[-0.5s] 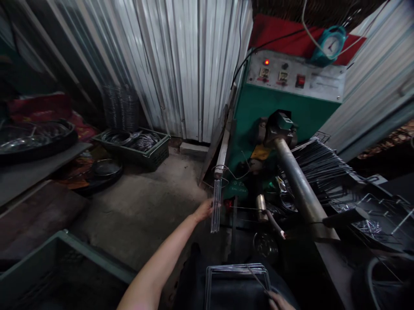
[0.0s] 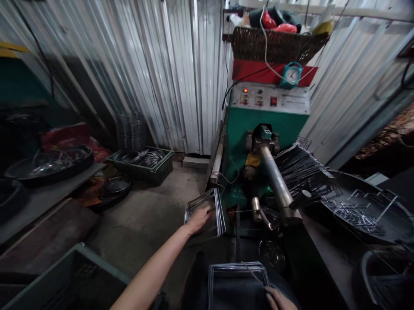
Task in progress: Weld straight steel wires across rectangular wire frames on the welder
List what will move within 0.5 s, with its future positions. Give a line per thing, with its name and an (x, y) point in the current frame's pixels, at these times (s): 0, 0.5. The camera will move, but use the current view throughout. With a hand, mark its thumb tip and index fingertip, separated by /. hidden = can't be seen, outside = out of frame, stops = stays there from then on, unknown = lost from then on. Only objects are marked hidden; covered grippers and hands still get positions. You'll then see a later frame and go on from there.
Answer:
bunch of welded wire frames: (205, 215) (176, 188)
left hand: (213, 213)/(213, 214) (189, 186)/(185, 189)

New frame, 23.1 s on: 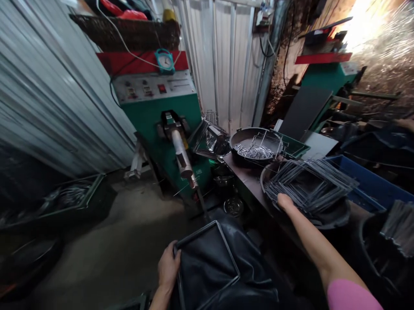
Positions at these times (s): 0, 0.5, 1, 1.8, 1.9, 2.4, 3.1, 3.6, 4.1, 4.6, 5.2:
handful of straight steel wires: hidden hidden (303, 191) (247, 209) (248, 217) (206, 250) (206, 261) (205, 250) (204, 242) (253, 217) (247, 215)
single rectangular wire frame: hidden hidden hidden (195, 271) (191, 258) (201, 229) (219, 213) (219, 209) (218, 204) (201, 192) (195, 170)
left hand: (177, 250)/(177, 242) (177, 253)/(179, 248) (175, 256)/(178, 254) (162, 248)/(166, 248) (152, 242)/(156, 242) (171, 209)/(175, 211) (197, 215)/(193, 216) unknown
right hand: (276, 204)/(276, 203) (274, 198)/(276, 199) (306, 183)/(300, 179) (244, 217)/(242, 215) (242, 221)/(241, 217) (213, 253)/(202, 237) (215, 258)/(199, 243) (211, 249)/(198, 235) (213, 240)/(203, 233) (248, 210)/(248, 208) (242, 215)/(242, 213)

